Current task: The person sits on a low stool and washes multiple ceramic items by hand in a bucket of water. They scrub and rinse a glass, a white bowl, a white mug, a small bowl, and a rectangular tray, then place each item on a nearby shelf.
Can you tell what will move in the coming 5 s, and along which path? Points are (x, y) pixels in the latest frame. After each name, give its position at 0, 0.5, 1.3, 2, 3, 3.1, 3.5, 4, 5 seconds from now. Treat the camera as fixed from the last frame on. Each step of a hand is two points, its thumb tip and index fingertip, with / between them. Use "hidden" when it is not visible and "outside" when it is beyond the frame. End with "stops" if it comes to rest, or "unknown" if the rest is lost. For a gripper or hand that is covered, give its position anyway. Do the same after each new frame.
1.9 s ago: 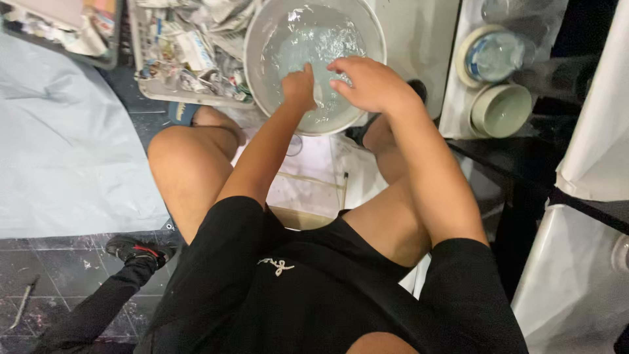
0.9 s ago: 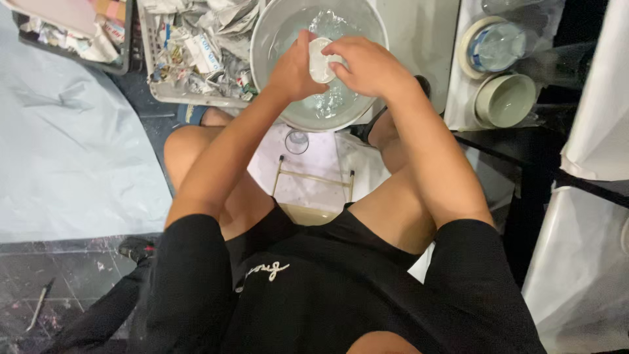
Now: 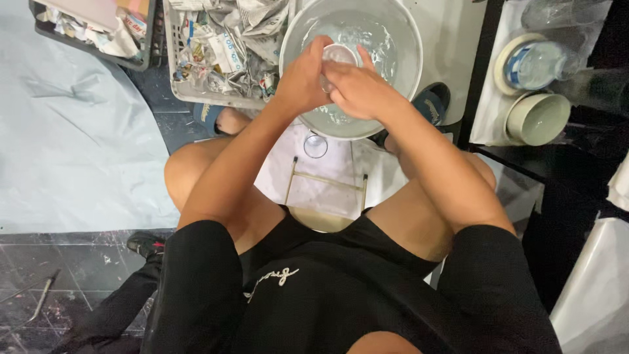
white patterned teacup: (338, 61) (333, 70) (344, 67) (344, 59) (340, 54) (340, 54) (350, 46) (334, 44) (407, 59)
left hand: (335, 91)/(327, 45) (335, 90)/(325, 47) (343, 86)/(333, 45) (344, 77)/(330, 36) (317, 62)/(341, 44) (325, 62)/(347, 49) (347, 64)/(359, 53) (326, 63)/(348, 53) (390, 91)/(401, 12)
right hand: (335, 95)/(322, 73) (349, 99)/(337, 85) (351, 97)/(332, 71) (350, 92)/(332, 69) unknown

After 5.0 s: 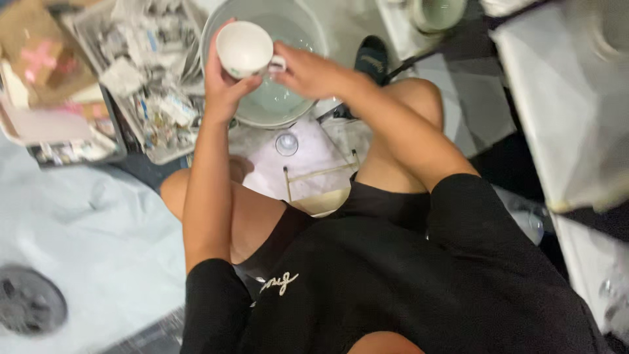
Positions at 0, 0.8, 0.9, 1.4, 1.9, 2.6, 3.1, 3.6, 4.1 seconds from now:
white patterned teacup: (245, 50) outside outside outside outside stops
pale green ceramic bowl: (438, 12) (438, 12) (438, 12) (438, 12) (438, 12) (438, 12) outside outside (254, 70)
left hand: (260, 79)/(230, 24) (481, 121)/(516, 61) (449, 125)/(477, 74) (409, 127)/(413, 75) (386, 116)/(389, 81) (340, 66)/(324, 35) (334, 63)/(320, 34) (314, 78)/(316, 68) (227, 84)/(229, 72)
right hand: (273, 77)/(272, 52) outside outside outside outside (432, 20)/outside (439, 8)/outside (390, 41)/(406, 13) (266, 117)/(259, 91)

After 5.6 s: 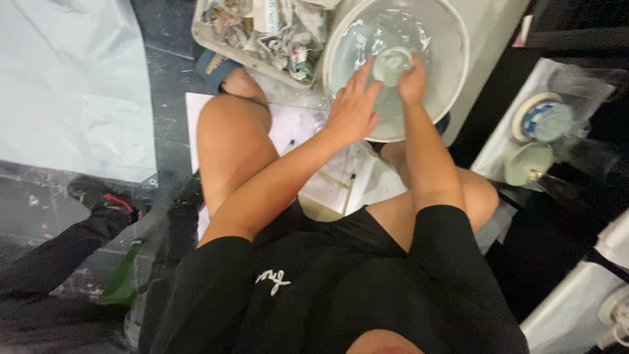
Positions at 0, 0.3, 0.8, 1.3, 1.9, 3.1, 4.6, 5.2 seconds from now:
pale green ceramic bowl: (392, 66) (385, 74) (399, 90) (417, 133) (424, 150) (419, 139) (404, 135) (399, 136)
left hand: (376, 115)/(381, 82) (372, 111)/(376, 76) (380, 117)/(377, 59) (399, 146)/(403, 69) (407, 154)/(426, 83) (395, 123)/(401, 62) (377, 122)/(389, 63) (370, 123)/(393, 71)
right hand: (407, 71)/(413, 48) (396, 83)/(397, 66) (404, 84)/(400, 68) (429, 110)/(423, 95) (434, 119)/(429, 102) (384, 130)/(389, 120) (393, 124)/(386, 118) (410, 116)/(407, 102)

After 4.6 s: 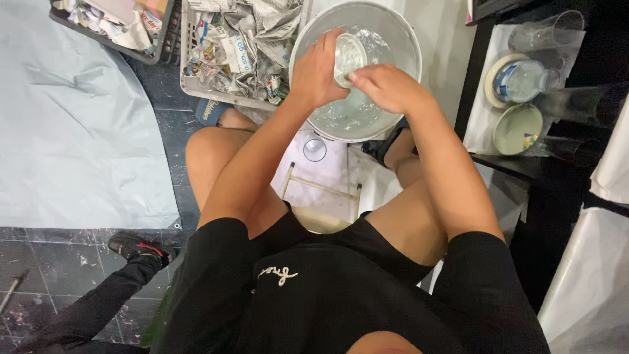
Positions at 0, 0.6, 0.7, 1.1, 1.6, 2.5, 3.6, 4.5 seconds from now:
pale green ceramic bowl: (347, 60) (344, 64) (347, 69) (362, 59) (372, 57) (362, 88) (356, 77) (353, 61)
left hand: (346, 89)/(338, 29) (341, 93)/(344, 36) (345, 98)/(352, 40) (352, 96)/(369, 32) (365, 87)/(360, 32) (358, 70)/(354, 31) (353, 76)/(352, 40) (352, 73)/(351, 40)
right hand: (355, 78)/(352, 80) (371, 71)/(368, 64) (370, 69)/(366, 64) (361, 78)/(358, 67) (386, 47)/(380, 47) (353, 85)/(359, 90) (344, 87)/(356, 75) (354, 71)/(353, 69)

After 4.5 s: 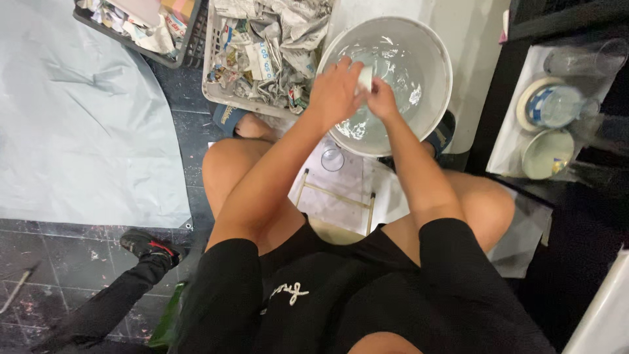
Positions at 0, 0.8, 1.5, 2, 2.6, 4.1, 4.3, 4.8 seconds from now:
pale green ceramic bowl: (364, 80) (364, 77) (360, 86) (356, 100) (362, 87) (352, 81) (356, 85) (357, 88)
left hand: (361, 97)/(361, 65) (348, 87)/(350, 66) (345, 95)/(355, 77) (345, 96)/(352, 82) (350, 104)/(354, 80) (354, 114)/(346, 94) (349, 115)/(347, 92) (354, 111)/(351, 88)
right hand: (364, 86)/(363, 84) (371, 67)/(370, 66) (358, 91)/(363, 89) (358, 85)/(360, 85) (356, 86)/(363, 80) (351, 84)/(355, 79) (351, 87)/(361, 77) (353, 80)/(360, 82)

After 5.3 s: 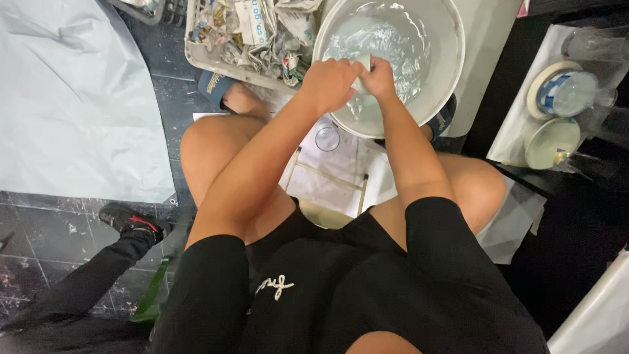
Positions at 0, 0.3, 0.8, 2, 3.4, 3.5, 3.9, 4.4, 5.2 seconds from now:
pale green ceramic bowl: (363, 71) (360, 65) (368, 34) (354, 74) (366, 54) (364, 53) (365, 56) (362, 58) (353, 59)
left hand: (352, 92)/(353, 72) (350, 93)/(350, 72) (351, 74)/(349, 53) (351, 86)/(344, 65) (361, 80)/(361, 35) (359, 79)/(358, 40) (357, 77)/(361, 43) (351, 75)/(371, 44) (342, 79)/(357, 39)
right hand: (355, 69)/(358, 63) (351, 73)/(357, 57) (398, 29)/(384, 22) (356, 82)/(360, 75) (374, 47)/(378, 32) (383, 39)/(376, 32) (383, 38)/(368, 33) (373, 41)/(363, 50) (363, 49)/(364, 53)

